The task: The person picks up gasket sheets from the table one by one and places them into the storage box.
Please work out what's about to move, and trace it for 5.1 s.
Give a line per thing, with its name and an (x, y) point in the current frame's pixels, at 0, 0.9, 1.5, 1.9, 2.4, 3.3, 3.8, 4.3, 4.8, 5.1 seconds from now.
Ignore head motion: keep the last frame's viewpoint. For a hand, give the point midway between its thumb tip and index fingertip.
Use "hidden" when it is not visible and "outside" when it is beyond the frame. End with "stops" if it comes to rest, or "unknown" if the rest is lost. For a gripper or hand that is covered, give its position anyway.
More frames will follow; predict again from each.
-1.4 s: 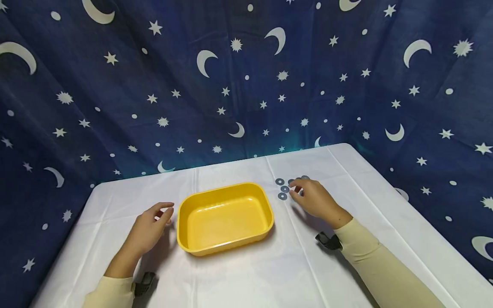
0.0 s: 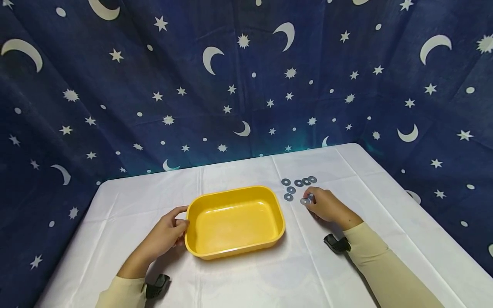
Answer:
round metal gasket: (305, 202) (301, 207) (301, 208) (297, 210) (289, 205) (246, 218) (233, 225) (234, 227) stops
right hand: (306, 203) (306, 208) (305, 207) (301, 209) (291, 205) (248, 219) (232, 225) (234, 227) (236, 226) (236, 222)

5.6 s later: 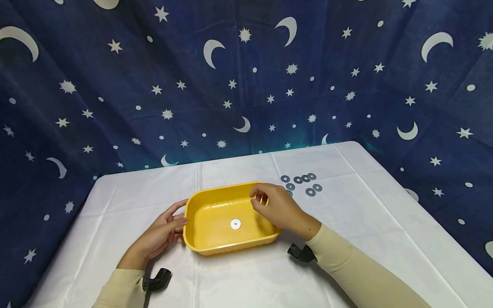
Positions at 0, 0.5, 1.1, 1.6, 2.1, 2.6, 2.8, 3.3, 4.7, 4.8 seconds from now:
right hand: (252, 201) (276, 190) (290, 188) (289, 194) (290, 196) (290, 199) (291, 201) (293, 202) (290, 196) (290, 196)

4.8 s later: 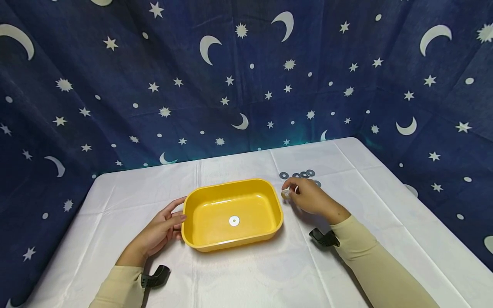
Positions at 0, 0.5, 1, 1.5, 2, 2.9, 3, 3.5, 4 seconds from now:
round metal gasket: (286, 193) (284, 190) (264, 197) (240, 208) (224, 217) (219, 226) (220, 226) (220, 226) (222, 230)
right hand: (288, 193) (286, 187) (265, 195) (242, 207) (224, 215) (219, 224) stops

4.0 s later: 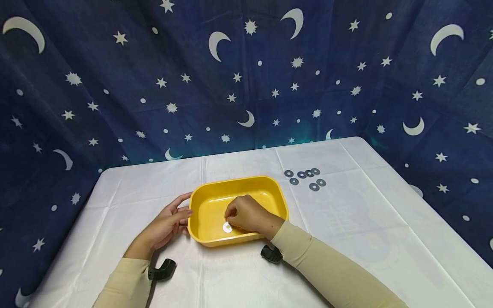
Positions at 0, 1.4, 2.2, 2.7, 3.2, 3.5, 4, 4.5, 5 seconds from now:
right hand: (227, 222) (287, 183) (310, 177) (319, 178) (324, 181) (325, 183) (327, 186) (327, 187) (324, 185)

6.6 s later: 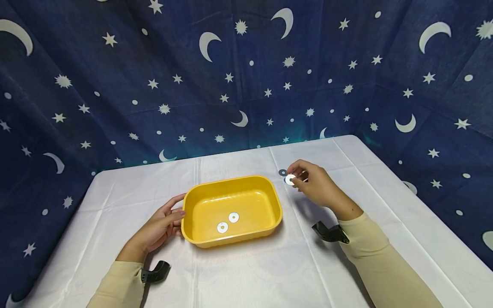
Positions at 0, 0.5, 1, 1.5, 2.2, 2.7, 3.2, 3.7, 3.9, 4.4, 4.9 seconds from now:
round metal gasket: (290, 180) (277, 188) (261, 197) (244, 205) (239, 216) (243, 220) stops
right hand: (291, 177) (277, 186) (261, 195) (244, 204) (238, 216) (243, 219) (244, 220) (242, 216) (239, 208) (262, 190) (282, 181)

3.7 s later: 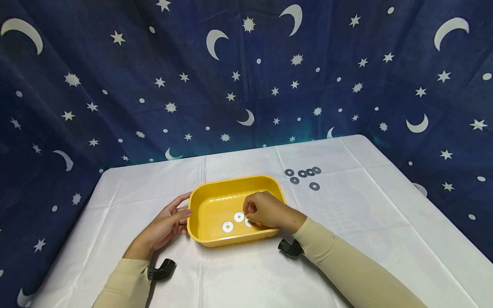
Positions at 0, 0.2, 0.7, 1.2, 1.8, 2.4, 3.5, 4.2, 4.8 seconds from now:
right hand: (248, 216) (245, 208) (268, 190) (289, 181) (309, 180) (317, 185) (319, 187) (317, 186) (308, 180)

